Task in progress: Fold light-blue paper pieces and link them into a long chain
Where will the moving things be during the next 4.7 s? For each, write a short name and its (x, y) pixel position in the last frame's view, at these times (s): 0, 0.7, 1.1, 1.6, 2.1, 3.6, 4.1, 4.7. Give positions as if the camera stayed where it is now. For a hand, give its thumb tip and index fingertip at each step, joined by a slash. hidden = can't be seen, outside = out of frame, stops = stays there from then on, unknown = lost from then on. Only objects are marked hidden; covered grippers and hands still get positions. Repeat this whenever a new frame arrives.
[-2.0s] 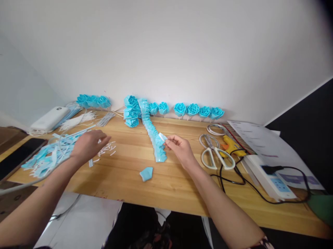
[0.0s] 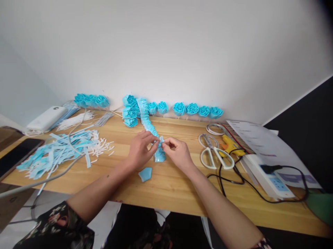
light-blue folded paper piece: (161, 140) (161, 139) (160, 142) (160, 149) (162, 171) (160, 161) (163, 158) (162, 159)
left hand: (159, 142)/(160, 143) (97, 146)/(95, 151) (113, 144)/(116, 140) (155, 137)/(156, 143) (154, 146)/(150, 153) (156, 156)/(148, 159) (156, 156)/(149, 159) (158, 156)/(152, 160)
right hand: (163, 145)/(163, 147) (165, 142)/(166, 144) (163, 143)/(164, 142) (164, 146)/(162, 142) (166, 167)/(164, 169) (163, 157)/(162, 159) (169, 154)/(162, 152) (167, 154)/(162, 152)

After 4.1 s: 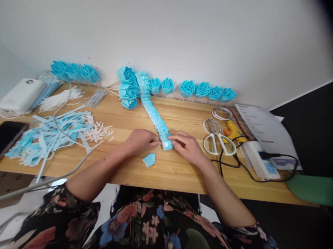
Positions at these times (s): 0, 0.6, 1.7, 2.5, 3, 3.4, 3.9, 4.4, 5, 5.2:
left hand: (160, 143)/(152, 145) (162, 143)/(155, 145) (160, 138)/(162, 139) (155, 136)/(158, 139) (155, 137)/(158, 139) (155, 137)/(158, 140) (155, 137)/(158, 140) (161, 140)/(159, 139) stops

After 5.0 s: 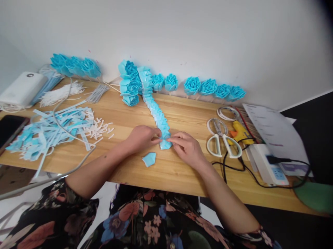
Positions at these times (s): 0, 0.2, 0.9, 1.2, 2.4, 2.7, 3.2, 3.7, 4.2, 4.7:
light-blue folded paper piece: (149, 159) (149, 159) (149, 159) (149, 159) (149, 159) (149, 159) (149, 159) (149, 160) (160, 138) (162, 130)
left hand: (160, 140)/(159, 137) (160, 139)/(159, 138) (157, 139)/(160, 143) (157, 140)/(157, 144) (155, 140)/(159, 143) (156, 139)/(160, 143) (155, 140)/(159, 144) (156, 139)/(156, 139) (157, 123)/(156, 136) (162, 129)/(157, 133)
right hand: (175, 143)/(165, 141) (174, 144)/(164, 143) (174, 145)/(164, 144) (174, 144)/(164, 143) (178, 143)/(168, 144) (175, 144)/(165, 143) (184, 135)/(177, 134) (156, 166)/(153, 164) (166, 141)/(164, 145) (166, 132)/(165, 137)

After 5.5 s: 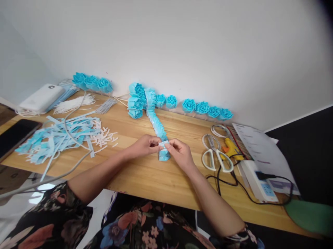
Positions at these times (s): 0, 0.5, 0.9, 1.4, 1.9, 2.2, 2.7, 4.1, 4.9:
light-blue folded paper piece: (163, 145) (164, 140) (164, 141) (164, 142) (165, 145) (165, 147) (164, 145) (164, 143) (165, 139)
left hand: (164, 148)/(157, 151) (164, 141)/(155, 146) (165, 147)/(161, 149) (164, 148)/(161, 150) (164, 147)/(158, 151) (166, 150)/(159, 155) (164, 147)/(158, 151) (165, 144)/(159, 146) (163, 143)/(159, 145)

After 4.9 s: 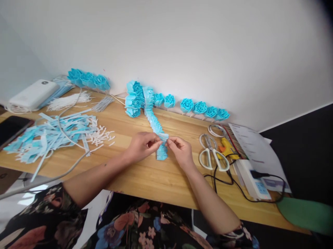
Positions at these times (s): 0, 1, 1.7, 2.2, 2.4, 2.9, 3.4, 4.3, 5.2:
left hand: (161, 142)/(157, 144) (160, 144)/(160, 142) (147, 127)/(147, 130) unknown

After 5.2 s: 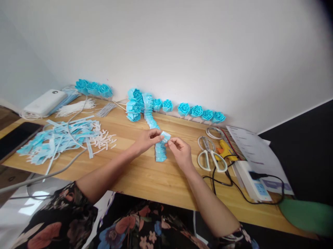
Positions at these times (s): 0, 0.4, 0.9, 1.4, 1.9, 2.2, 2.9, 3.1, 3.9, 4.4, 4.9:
left hand: (164, 137)/(162, 136) (165, 141)/(160, 143) (164, 138)/(160, 141) (165, 140)/(165, 138) (165, 140)/(165, 141) (165, 140)/(165, 142) (131, 126)/(130, 130) (109, 131)/(106, 134) (161, 135)/(158, 139) (158, 133)/(157, 138) (163, 142)/(163, 141)

